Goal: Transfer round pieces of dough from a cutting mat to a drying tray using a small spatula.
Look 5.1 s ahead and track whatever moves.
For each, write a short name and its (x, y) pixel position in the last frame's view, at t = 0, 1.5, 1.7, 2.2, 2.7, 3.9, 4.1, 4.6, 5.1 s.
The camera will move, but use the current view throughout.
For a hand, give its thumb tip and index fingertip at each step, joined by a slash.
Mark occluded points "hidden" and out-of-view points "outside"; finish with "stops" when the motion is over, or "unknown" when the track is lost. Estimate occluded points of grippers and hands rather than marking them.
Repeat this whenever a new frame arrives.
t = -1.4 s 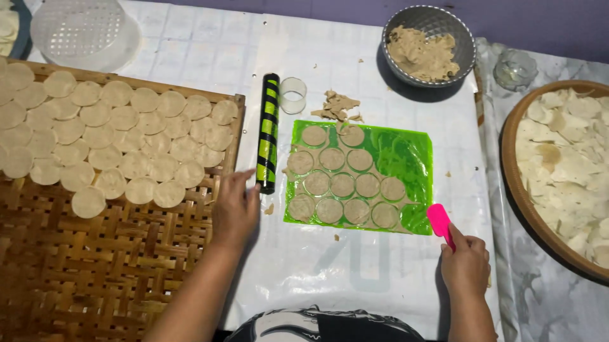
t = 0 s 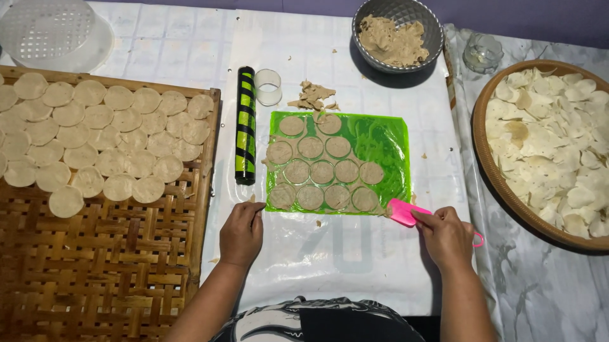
pink spatula: (415, 217) (369, 124) (361, 108) (331, 96) (345, 112) (359, 136) (357, 128) (351, 125) (300, 185)
round dough piece: (329, 123) (329, 123) (329, 123) (329, 123) (329, 123) (329, 123) (329, 123) (328, 120) (269, 194)
dough scrap: (383, 211) (349, 118) (340, 107) (301, 99) hidden hidden hidden hidden hidden
left hand: (259, 214)/(263, 205) (257, 212)/(262, 203) (257, 212)/(262, 203) (257, 212)/(262, 203) (257, 210)/(263, 202) (256, 211)/(262, 203) (256, 210)/(261, 203) (255, 209)/(259, 200) (251, 188)/(265, 184)
right hand: (418, 225)/(415, 214) (374, 130)/(373, 121) (365, 114)/(361, 109) (335, 94)/(338, 93) (352, 115)/(352, 108) (368, 137)/(358, 134) (365, 132)/(357, 125) (356, 134)/(352, 119) (314, 191)/(295, 181)

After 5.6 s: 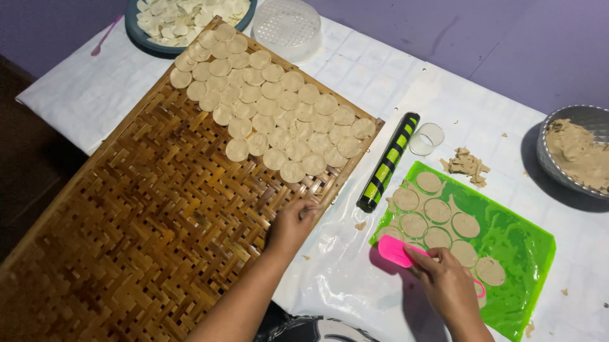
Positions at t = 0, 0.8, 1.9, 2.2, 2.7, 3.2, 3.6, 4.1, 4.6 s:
pink spatula: (405, 256) (415, 278) (418, 281) (429, 277) (496, 264) (487, 258) (489, 247) (460, 246) (402, 253)
round dough piece: (312, 206) (279, 189) (268, 181) stops
round dough piece: (465, 225) (465, 225) (465, 225) (465, 225) (465, 225) (465, 225) (465, 225) (437, 226) (355, 224)
left hand: (315, 212)/(316, 207) (273, 183)/(270, 173) (260, 169)/(254, 152) (259, 169)/(251, 156) (243, 167)/(243, 159) (262, 175)/(254, 158) (316, 195)/(313, 178) (373, 229)/(385, 231) (355, 223)/(356, 221)
right hand: (418, 271)/(408, 250) (424, 292)/(418, 270) (428, 296)/(422, 273) (438, 294)/(432, 269) (500, 278)/(503, 265) (496, 272)/(492, 257) (493, 255)/(492, 242) (463, 259)/(464, 239) (412, 269)/(404, 250)

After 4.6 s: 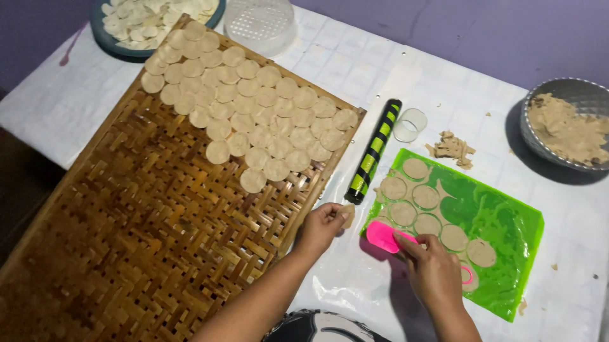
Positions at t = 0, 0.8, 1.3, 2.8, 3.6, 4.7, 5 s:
pink spatula: (395, 240) (407, 252) (510, 273) (425, 256) (408, 259) (445, 274) (512, 304)
round dough piece: (346, 216) (233, 164) stops
round dough piece: (481, 253) (481, 253) (481, 253) (394, 239) (320, 177) (298, 183) (298, 183)
left hand: (347, 215)/(348, 212) (234, 171)/(226, 162) (233, 172)/(216, 159) (361, 223)/(381, 232) (315, 183)/(310, 162) (291, 191)/(278, 170) (329, 219)/(324, 192)
right hand: (405, 256)/(397, 238) (421, 267)/(413, 248) (517, 292)/(523, 274) (431, 271)/(425, 249) (416, 276)/(411, 256) (455, 293)/(452, 271) (518, 321)/(522, 308)

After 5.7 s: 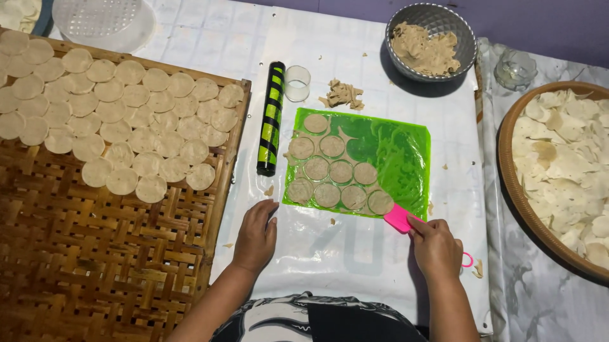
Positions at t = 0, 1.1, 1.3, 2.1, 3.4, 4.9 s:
pink spatula: (406, 222) (367, 210) (342, 216) (334, 219) (402, 195) (328, 210)
round dough piece: (381, 202) (340, 200) (310, 212) (195, 197) (180, 194) (180, 194)
round dough piece: (364, 173) (364, 173) (364, 173) (364, 173) (364, 173) (303, 210)
left hand: (275, 220)/(276, 203) (284, 204)/(296, 201) (295, 202)/(313, 208) (193, 198)/(188, 189) (263, 214)/(260, 201) (281, 198)/(296, 202)
right hand: (412, 231)/(411, 221) (370, 223)/(366, 206) (352, 231)/(342, 212) (346, 232)/(337, 216) (407, 203)/(406, 193) (339, 221)/(325, 206)

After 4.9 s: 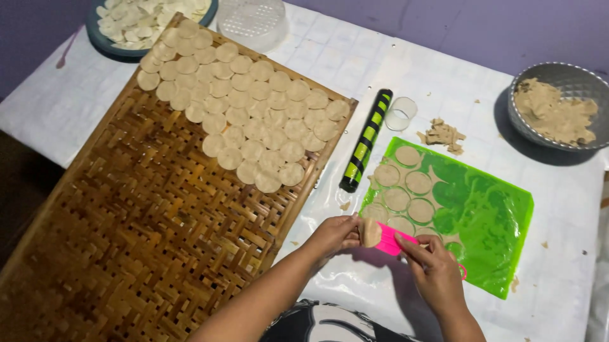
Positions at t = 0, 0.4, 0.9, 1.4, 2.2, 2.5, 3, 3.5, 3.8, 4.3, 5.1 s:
pink spatula: (399, 241) (394, 243) (403, 247) (473, 253) (469, 257) (484, 285) (441, 268) (476, 226) (453, 208) (469, 192) (474, 156)
round dough piece: (371, 233) (328, 203) (314, 163) stops
dough scrap: (451, 238) (451, 238) (451, 238) (454, 240) (456, 243) (463, 270) (421, 258) (461, 215) (437, 197) (455, 183) (451, 134)
left hand: (353, 215)/(365, 223) (330, 198)/(331, 196) (307, 157)/(307, 155) (300, 167)/(294, 152) (344, 227)/(349, 220) (344, 227)/(349, 220) (344, 227)/(349, 220) (344, 226)/(350, 219) stops
right hand: (407, 257)/(397, 237) (404, 256)/(397, 241) (413, 262)/(406, 243) (480, 268)/(482, 250) (472, 270)/(473, 253) (482, 297)/(483, 283) (440, 278)/(437, 265) (475, 240)/(477, 227) (451, 215)/(454, 205) (468, 203)/(470, 195) (477, 157)/(476, 170)

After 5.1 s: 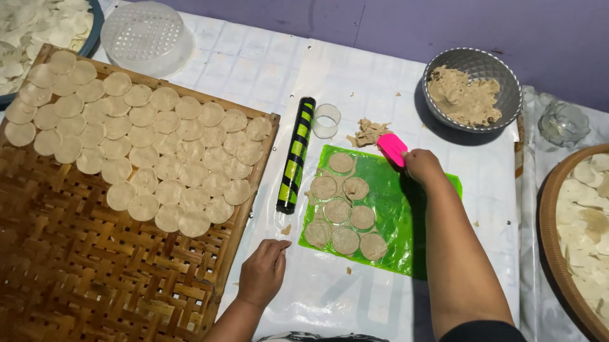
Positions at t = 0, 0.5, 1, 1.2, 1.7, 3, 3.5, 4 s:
pink spatula: (400, 155) (401, 191) (413, 203) (413, 203) (411, 196) (350, 221) (312, 244) (343, 248)
round dough piece: (356, 188) (356, 188) (356, 188) (356, 188) (356, 188) (323, 212) (274, 235) (130, 205)
left hand: (282, 252)/(287, 244) (282, 253)/(287, 245) (283, 254)/(288, 246) (283, 254)/(288, 245) (282, 254)/(287, 247) (271, 230)/(281, 224) (261, 235)/(262, 230) (121, 205)/(119, 201)
right hand: (403, 153)/(406, 165) (406, 202)/(408, 188) (344, 207)/(347, 190) (321, 226)/(315, 206) (421, 217)/(413, 202) (373, 239)/(354, 223) (333, 260)/(319, 247) (370, 265)/(350, 249)

